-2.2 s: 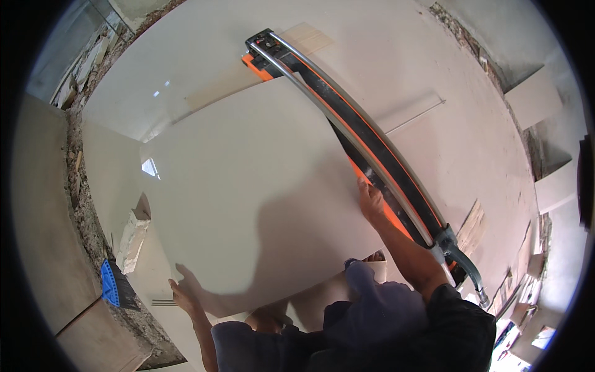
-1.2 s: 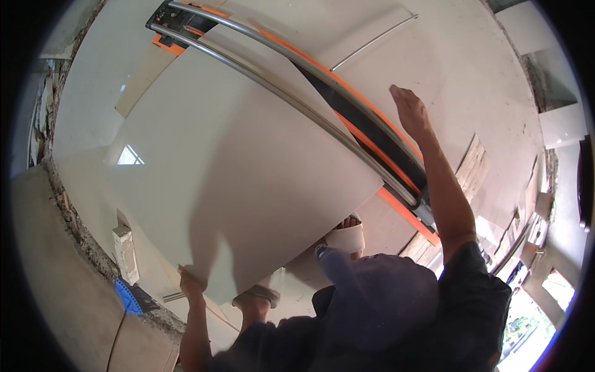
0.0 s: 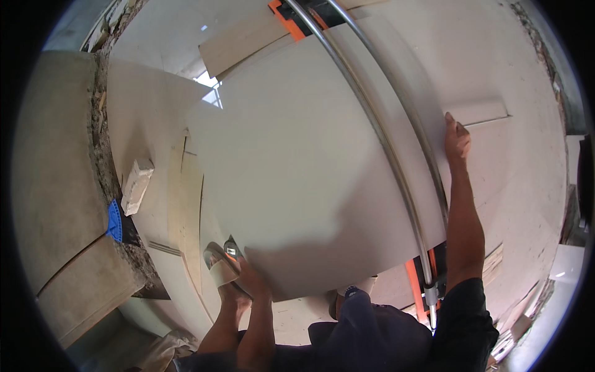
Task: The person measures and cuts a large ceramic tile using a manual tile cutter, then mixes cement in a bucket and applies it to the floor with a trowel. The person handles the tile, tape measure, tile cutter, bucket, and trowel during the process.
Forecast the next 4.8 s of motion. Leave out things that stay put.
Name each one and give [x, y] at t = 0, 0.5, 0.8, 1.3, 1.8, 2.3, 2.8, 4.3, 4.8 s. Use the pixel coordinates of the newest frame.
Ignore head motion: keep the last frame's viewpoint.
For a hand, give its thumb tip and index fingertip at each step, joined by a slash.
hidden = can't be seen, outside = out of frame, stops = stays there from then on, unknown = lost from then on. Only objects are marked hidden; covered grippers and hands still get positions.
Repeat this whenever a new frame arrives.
large beige ceramic tile: [330, 153] [342, 134] [346, 133] [353, 127] [344, 118] [344, 118] [336, 125] [334, 125] [341, 119]
orange and black tape measure: [232, 248] [232, 248] [232, 248] [242, 249] [222, 202] [266, 160] [284, 157] [186, 105] [186, 103]
left hand: [239, 259]/[254, 259] [254, 227]/[269, 224] [260, 219]/[273, 221] [256, 246]/[237, 234] [215, 180]/[218, 176] [251, 129]/[254, 101] [238, 106]/[239, 113] [207, 95]/[207, 100] [209, 91]/[207, 96]
right hand: [448, 114]/[449, 131] [463, 87]/[465, 104] [459, 83]/[464, 103] [466, 86]/[471, 86] [338, 172]/[338, 125] [260, 161]/[279, 136] [289, 149]/[305, 150] [286, 33]/[287, 43] [303, 23]/[305, 33]

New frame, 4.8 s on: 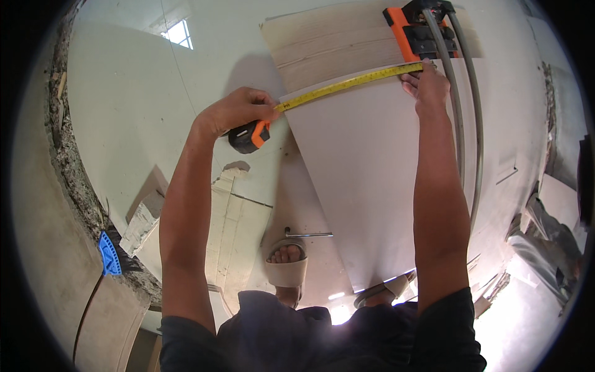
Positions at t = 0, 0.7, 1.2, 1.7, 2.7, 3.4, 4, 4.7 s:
large beige ceramic tile: [404, 158] [405, 161] [401, 163] [405, 163] [408, 162] [413, 169] stops
orange and black tape measure: [249, 136] [260, 128] [240, 148] [240, 151] [240, 149] stops
left hand: [280, 113]/[271, 118] [287, 106]/[280, 113] [265, 127]/[261, 133] stops
right hand: [422, 59]/[413, 65] [423, 61]/[414, 68] [418, 62]/[408, 69] [425, 63]/[416, 70] [431, 61]/[418, 69] stops

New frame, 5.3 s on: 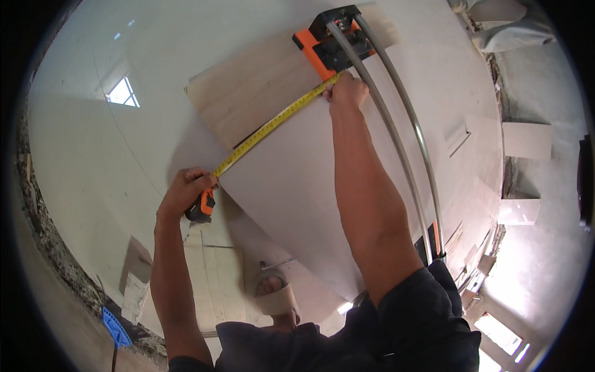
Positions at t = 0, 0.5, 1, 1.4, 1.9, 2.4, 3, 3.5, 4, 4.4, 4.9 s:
large beige ceramic tile: [358, 172] [358, 171] [338, 173] [338, 173] [340, 200] [339, 198] [337, 202] [339, 206] [338, 211] [340, 213] [342, 216]
orange and black tape measure: [201, 205] [202, 206] [236, 282] [430, 323] [357, 325] [351, 319] [338, 321] stops
left hand: [214, 179]/[214, 184] [214, 179]/[213, 183] [227, 243]/[226, 244] [357, 288]/[353, 289] [331, 309]/[326, 311] [341, 300]/[334, 299] [328, 300]/[320, 297] stops
right hand: [346, 75]/[343, 78] [346, 72]/[341, 77] [381, 130]/[370, 133] [522, 195]/[513, 184] [408, 238]/[401, 239] [413, 235]/[405, 236] [404, 241]/[397, 242] [408, 236]/[401, 237] stops

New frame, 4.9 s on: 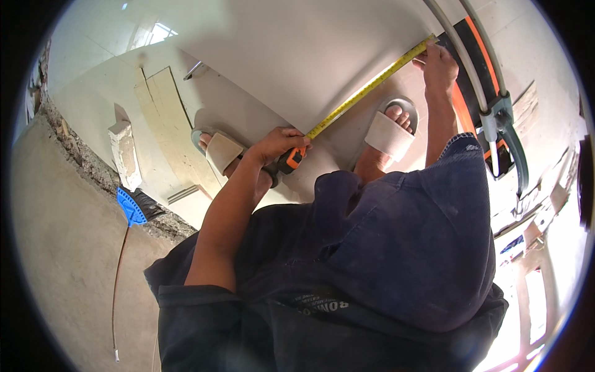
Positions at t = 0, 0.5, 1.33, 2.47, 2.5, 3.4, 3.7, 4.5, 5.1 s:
large beige ceramic tile: [330, 28] [333, 21] outside outside outside outside outside outside outside
orange and black tape measure: [292, 160] [292, 159] [297, 155] [198, 141] [196, 143] [194, 113] stops
left hand: [309, 141]/[306, 143] [307, 141]/[305, 145] [304, 143]/[304, 146] [240, 123]/[230, 127] [232, 125]/[221, 128] [242, 73]/[260, 84] [244, 69]/[261, 84] [239, 73]/[245, 78] [251, 62]/[255, 68]
right hand: [430, 41]/[422, 45] [429, 42]/[422, 45] [431, 42]/[424, 48] [463, 64]/[457, 63] [484, 57]/[479, 58] outside outside outside outside

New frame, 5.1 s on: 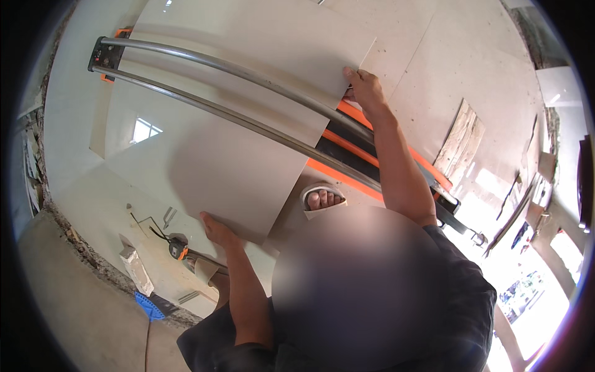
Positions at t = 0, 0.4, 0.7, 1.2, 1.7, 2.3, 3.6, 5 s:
large beige ceramic tile: [232, 98] [232, 102] [233, 103] [216, 92] [216, 92] [219, 96] [214, 103] [214, 103]
tile cutter's gray sliding carriage and handle: [453, 220] [453, 220] [453, 220] hidden hidden hidden [375, 138] [369, 133]
left hand: [201, 214]/[208, 210] [200, 214]/[208, 211] [199, 214]/[206, 211] [206, 213]/[219, 211] [209, 213]/[223, 217] [207, 215]/[221, 216] [331, 166]/[311, 149] [334, 165]/[322, 157]
right hand: [346, 69]/[342, 78] [345, 70]/[343, 78] [345, 70]/[343, 82] [352, 71]/[349, 77] [354, 71]/[349, 77] [351, 71]/[347, 79] [446, 227]/[451, 196] [439, 212]/[442, 195]

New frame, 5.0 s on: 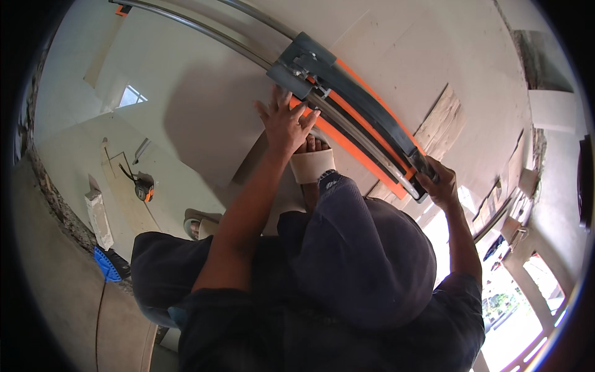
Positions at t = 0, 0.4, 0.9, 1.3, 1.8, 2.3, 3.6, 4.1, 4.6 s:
tile cutter's gray sliding carriage and handle: [353, 93] [351, 92] [338, 79] [304, 47] outside outside outside outside outside
left hand: [315, 115]/[304, 106] [314, 114]/[304, 107] [304, 101]/[295, 98] [248, 97]/[229, 90] [177, 138]/[161, 152] [183, 138]/[173, 149] [185, 136]/[188, 151] stops
right hand: [419, 176]/[422, 159] [416, 175]/[420, 159] [406, 163]/[411, 145] [379, 126]/[384, 110] [286, 44]/[299, 36] outside outside outside outside

